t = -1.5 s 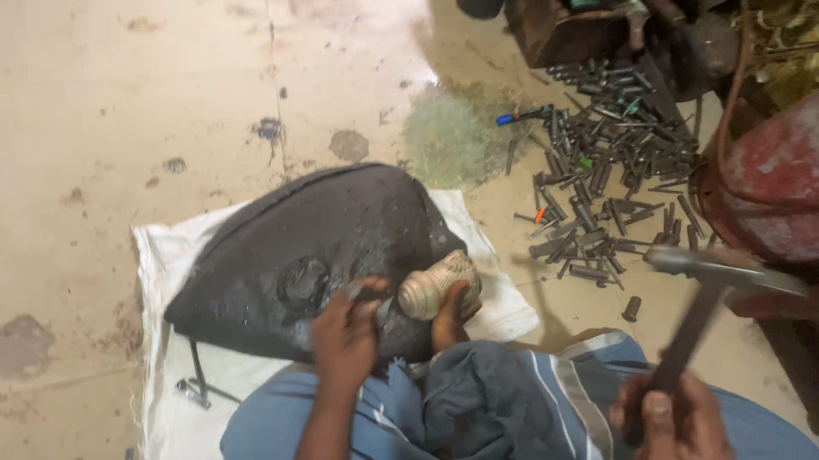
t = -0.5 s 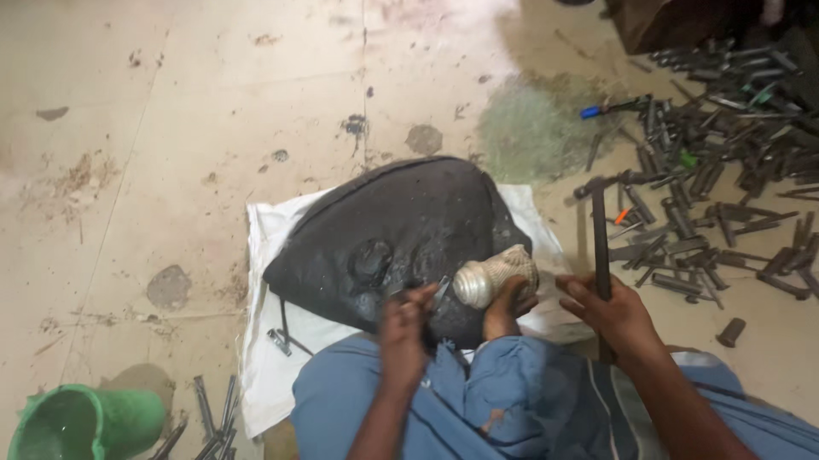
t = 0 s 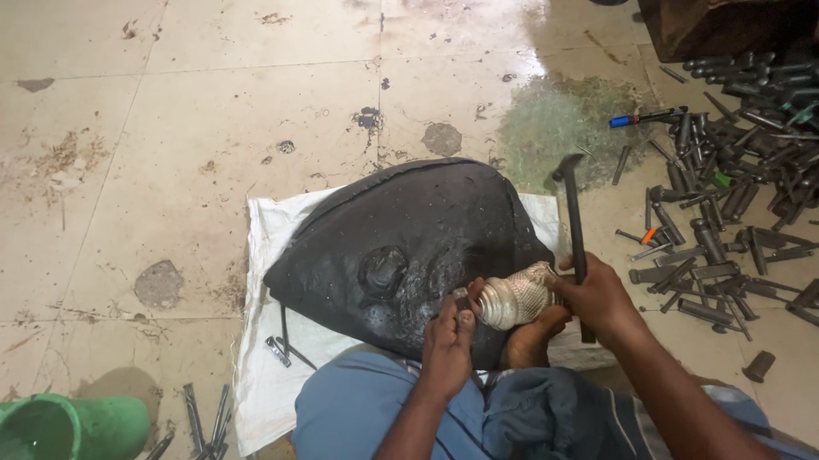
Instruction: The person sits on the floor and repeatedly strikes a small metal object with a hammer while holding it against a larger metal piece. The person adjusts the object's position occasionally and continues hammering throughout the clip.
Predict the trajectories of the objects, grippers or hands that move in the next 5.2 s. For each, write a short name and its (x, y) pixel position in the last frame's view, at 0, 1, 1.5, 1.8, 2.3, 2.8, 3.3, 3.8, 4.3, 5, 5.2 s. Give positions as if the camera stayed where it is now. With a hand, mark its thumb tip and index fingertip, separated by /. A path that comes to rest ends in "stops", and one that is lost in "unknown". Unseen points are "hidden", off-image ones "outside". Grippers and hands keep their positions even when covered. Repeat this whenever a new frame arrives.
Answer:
dark-handled hammer: (577, 243) (568, 217) (594, 207) (606, 123) (586, 250) outside (627, 290) (610, 361) (707, 397) (643, 365) (731, 339)
steel chisel: (461, 300) (425, 276) (487, 243) (498, 248) (502, 253) (506, 268) (510, 283) (508, 300) (506, 300) (503, 332) (466, 265)
left hand: (466, 308)/(470, 295) (443, 275)/(449, 271) (501, 258)/(500, 248) (507, 263)/(505, 253) (510, 270)/(509, 256) (512, 278)/(503, 256) (519, 292)/(513, 275) (522, 303)/(513, 286) (511, 316)/(515, 292) (500, 270)/(506, 251) (479, 284)/(471, 289)
right hand: (550, 275)/(561, 270) (565, 256)/(570, 250) (648, 267)/(640, 223) (682, 228)/(674, 156) (676, 320)/(648, 275) (732, 380)/(727, 312) (707, 404)/(696, 360) (695, 443)/(684, 380) (699, 446)/(686, 408) (686, 420)/(692, 374) (720, 415)/(741, 368)

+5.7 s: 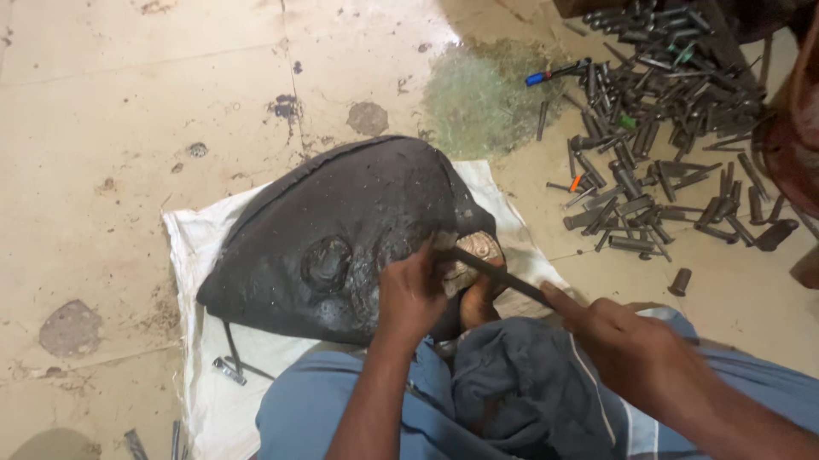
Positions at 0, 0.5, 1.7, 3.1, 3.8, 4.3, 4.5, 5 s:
dark-handled hammer: (518, 284) (629, 280) (573, 306) (586, 305) stops
embossed silver ornament: (471, 259) (471, 259) (459, 267) (344, 338) (393, 307) (397, 288) (399, 292) (398, 282)
steel chisel: (442, 256) (455, 362) hidden hidden hidden hidden hidden hidden
left hand: (434, 265)/(448, 235) (447, 353)/(464, 326) (449, 296)/(473, 227) (328, 324)/(293, 322) (373, 287)/(320, 290) (365, 262)/(360, 272) (364, 267)/(357, 275) (356, 248)/(358, 266)
right hand: (590, 341)/(575, 300) (642, 337)/(653, 298) (577, 317)/(577, 290) (424, 296)/(425, 280) (504, 304)/(498, 287) (504, 333)/(492, 308) (504, 332)/(492, 309) (506, 325)/(504, 321)

